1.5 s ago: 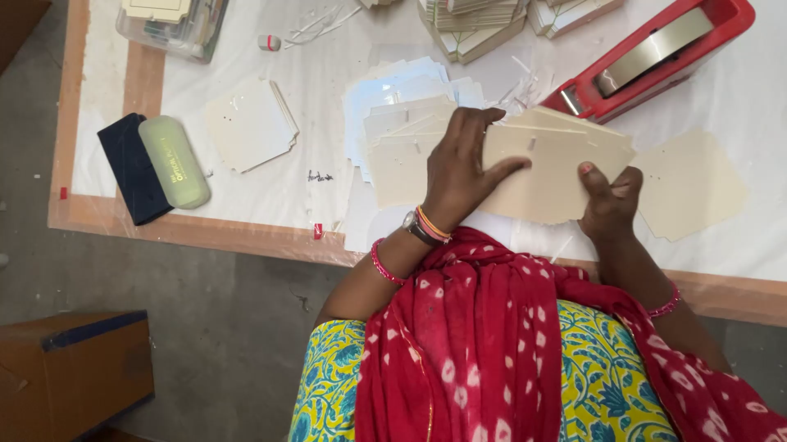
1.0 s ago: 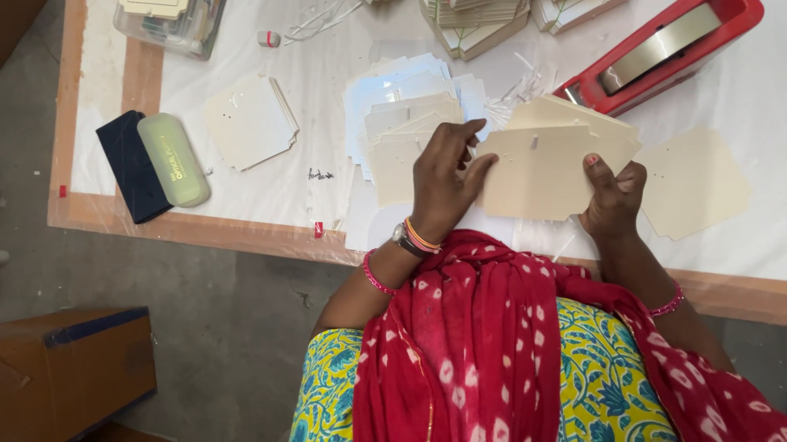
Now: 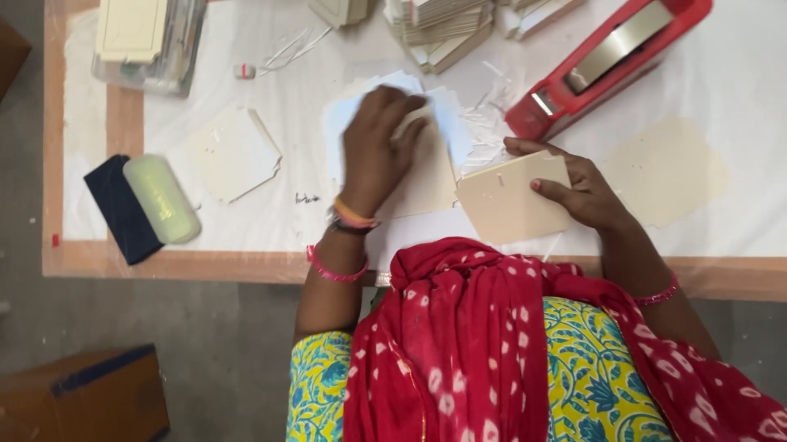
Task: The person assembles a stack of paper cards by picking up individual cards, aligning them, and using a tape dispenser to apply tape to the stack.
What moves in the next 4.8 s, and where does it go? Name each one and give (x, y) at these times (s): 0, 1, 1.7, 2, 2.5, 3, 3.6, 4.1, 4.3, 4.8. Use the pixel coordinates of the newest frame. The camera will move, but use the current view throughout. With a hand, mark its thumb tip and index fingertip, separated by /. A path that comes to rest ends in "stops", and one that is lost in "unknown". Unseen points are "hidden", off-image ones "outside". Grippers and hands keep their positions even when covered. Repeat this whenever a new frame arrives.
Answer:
small bunch of cream cards: (514, 196) (509, 195) (510, 193) (509, 194) (518, 168) (531, 170) (527, 166) (522, 173) (522, 172) (529, 165)
cream card: (416, 166) hidden hidden hidden hidden (386, 190) stops
left hand: (422, 121)/(421, 101) (558, 75)/(550, 62) (523, 107)/(528, 85) (521, 106)/(518, 95) (472, 97)/(482, 57) (511, 150)/(498, 108) (523, 154)/(467, 109) (531, 151)/(475, 97) (514, 127)/(500, 141) (516, 165)/(485, 121)
right hand: (533, 182)/(517, 150) (527, 182)/(511, 158) (528, 178)/(521, 137) (526, 179)/(510, 151) (544, 158)/(533, 156) (547, 167)/(537, 163) (549, 175)/(541, 169) (550, 170)/(541, 158) (552, 167)/(542, 157) (559, 159)/(548, 151)

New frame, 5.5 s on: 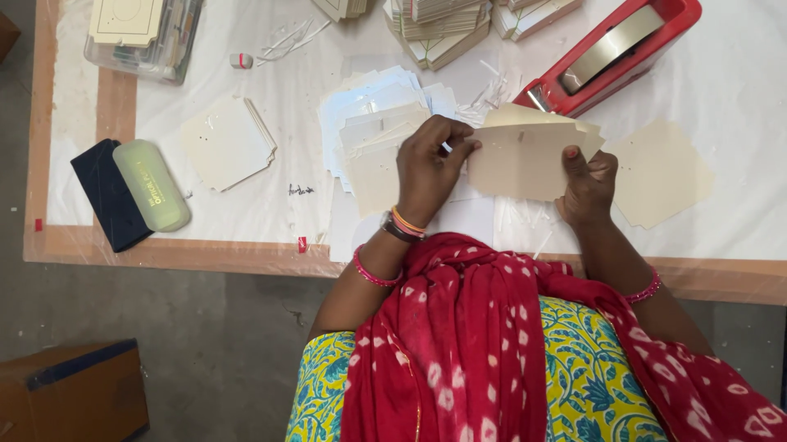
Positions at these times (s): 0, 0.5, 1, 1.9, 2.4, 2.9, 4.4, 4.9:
small bunch of cream cards: (544, 141) (550, 144) (528, 156) (506, 170) (507, 168) (508, 167) (529, 156) (531, 147)
cream card: (523, 161) (420, 168) (419, 157) hidden hidden (390, 180) stops
left hand: (474, 143)/(466, 135) (373, 157)/(366, 156) (411, 122)/(403, 107) (551, 82)/(539, 83) (557, 86)/(549, 57) (527, 110)/(522, 81) (522, 141)/(505, 100) (527, 140)/(486, 102)
right hand: (573, 151)/(558, 141) (588, 138)/(578, 128) (556, 142)/(546, 135) (531, 164)/(517, 140) (530, 161)/(522, 129) (530, 161)/(522, 128) (538, 163)/(534, 147) (549, 163)/(544, 147)

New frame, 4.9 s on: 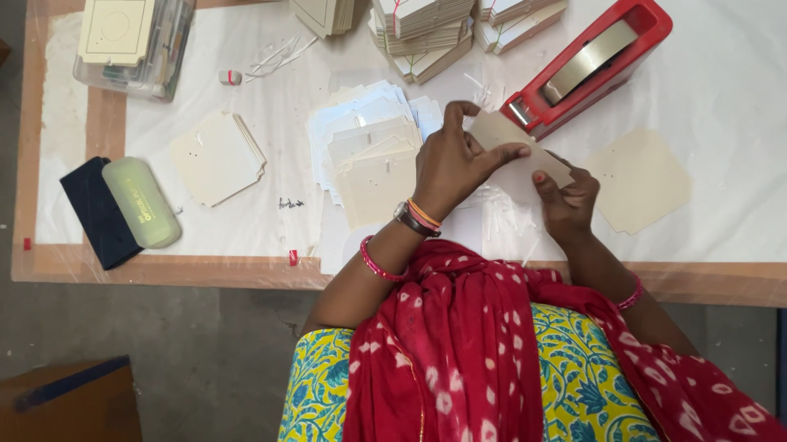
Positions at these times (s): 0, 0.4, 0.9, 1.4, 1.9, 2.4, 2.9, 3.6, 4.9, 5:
small bunch of cream cards: (519, 157) (526, 165) (516, 177) (516, 182) (510, 187) (484, 219) (442, 195) (408, 176) (414, 167) (414, 168)
thick stack of cream cards: (366, 152) (366, 152) (366, 152) (366, 152) (366, 152) (366, 152) (366, 152) (366, 152) (382, 152) (382, 153)
left hand: (516, 151)/(475, 115) (530, 176)/(480, 113) (517, 144)/(499, 149) (510, 143)/(491, 143) (499, 170)/(486, 162) (481, 205)/(467, 176) (427, 197)/(424, 191) (395, 181)/(364, 172) (405, 196)/(339, 154) (401, 193)/(335, 152)
right hand: (537, 173)/(531, 158) (551, 163)/(544, 151) (542, 169)/(532, 155) (540, 170)/(527, 162) (540, 173)/(531, 167) (497, 162)/(499, 166) (462, 182)/(461, 174) (426, 200)/(453, 121) (443, 184)/(453, 139) (442, 184)/(453, 140)

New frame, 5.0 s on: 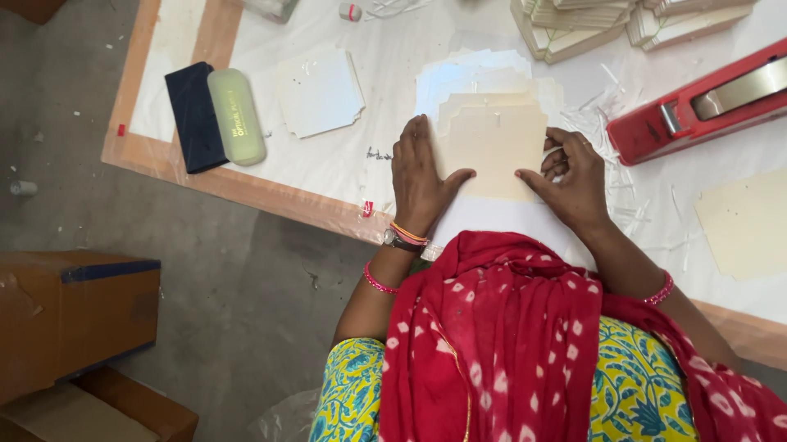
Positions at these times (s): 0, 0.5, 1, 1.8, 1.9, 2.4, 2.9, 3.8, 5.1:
thick stack of cream cards: (484, 126) (480, 130) (486, 123) (500, 110) (503, 110) (498, 183) (493, 222) (508, 228) (518, 216)
glossy cream card: hidden hidden hidden hidden hidden (500, 107) (500, 107) (508, 135) (487, 94)
left hand: (472, 174)/(419, 115) (471, 151)/(399, 103) (458, 142)/(397, 100) (455, 147)/(443, 113) (451, 159)/(438, 116) (449, 223)/(446, 184) (412, 242)/(448, 179) (486, 140)/(503, 78) (452, 107)/(452, 65)
right hand: (518, 175)/(544, 131) (513, 177)/(543, 125) (498, 170)/(540, 110) (506, 164)/(569, 91) (505, 174)/(570, 91) (495, 226)/(549, 134) (504, 249)/(528, 203) (496, 248)/(519, 202) (502, 240)/(514, 196)

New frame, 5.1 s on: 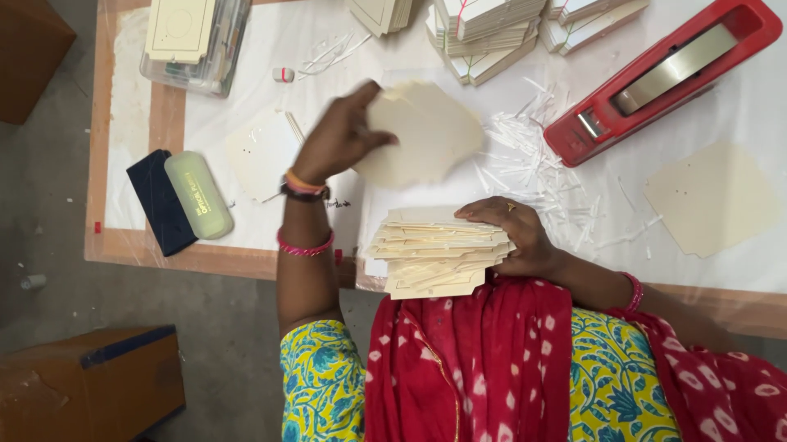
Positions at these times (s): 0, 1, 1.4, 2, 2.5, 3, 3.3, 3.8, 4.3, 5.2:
thick stack of cream cards: (438, 252) (424, 175) (422, 195) (431, 188) (432, 188) (432, 180) stops
left hand: (396, 146)/(387, 109) (341, 201)/(375, 150) (334, 214)/(356, 155) (466, 237)/(456, 146) (461, 246)/(433, 139) (429, 239)/(384, 137) (441, 254)/(425, 175) (457, 258)/(432, 178) (425, 244)/(372, 169) (471, 251)/(401, 161)
right hand: (470, 258)/(469, 217) (450, 207)/(466, 138) (448, 230)/(478, 139) (453, 235)/(470, 146) (453, 232)/(460, 148) (454, 221)/(466, 138) (453, 223)/(462, 137) (452, 222)/(462, 141) (450, 222)/(460, 144) (450, 223)/(461, 148)

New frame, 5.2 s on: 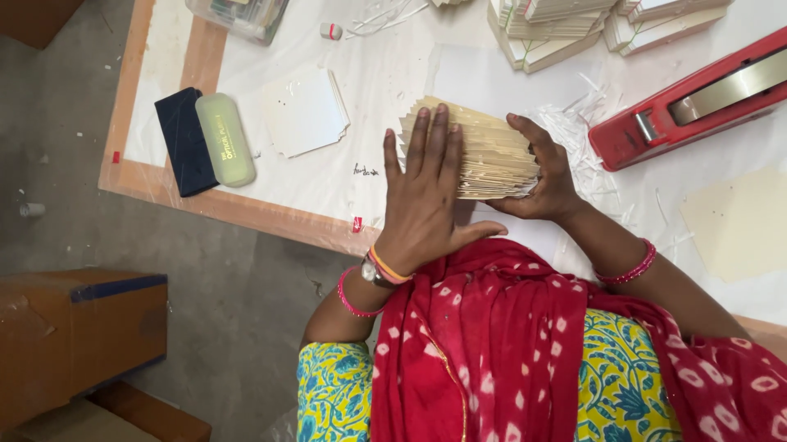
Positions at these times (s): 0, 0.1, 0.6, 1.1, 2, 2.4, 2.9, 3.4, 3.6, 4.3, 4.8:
left hand: (507, 227)/(452, 122) (507, 225)/(461, 118) (489, 236)/(482, 129) (473, 213)/(455, 113) (440, 203)/(402, 79) (386, 167)/(409, 111) (392, 176)/(415, 128) (400, 191)/(396, 128) (399, 194)/(401, 122) (510, 204)/(455, 87) (522, 225)/(500, 111)
right hand: (483, 199)/(512, 119) (485, 197)/(512, 118) (489, 207)/(508, 116) (486, 198)/(532, 111) (480, 208)/(494, 137) (476, 200)/(517, 120) (476, 201)/(536, 104) (471, 210)/(531, 112) (465, 212)/(527, 114) (473, 211)/(531, 115) (490, 211)/(516, 129)

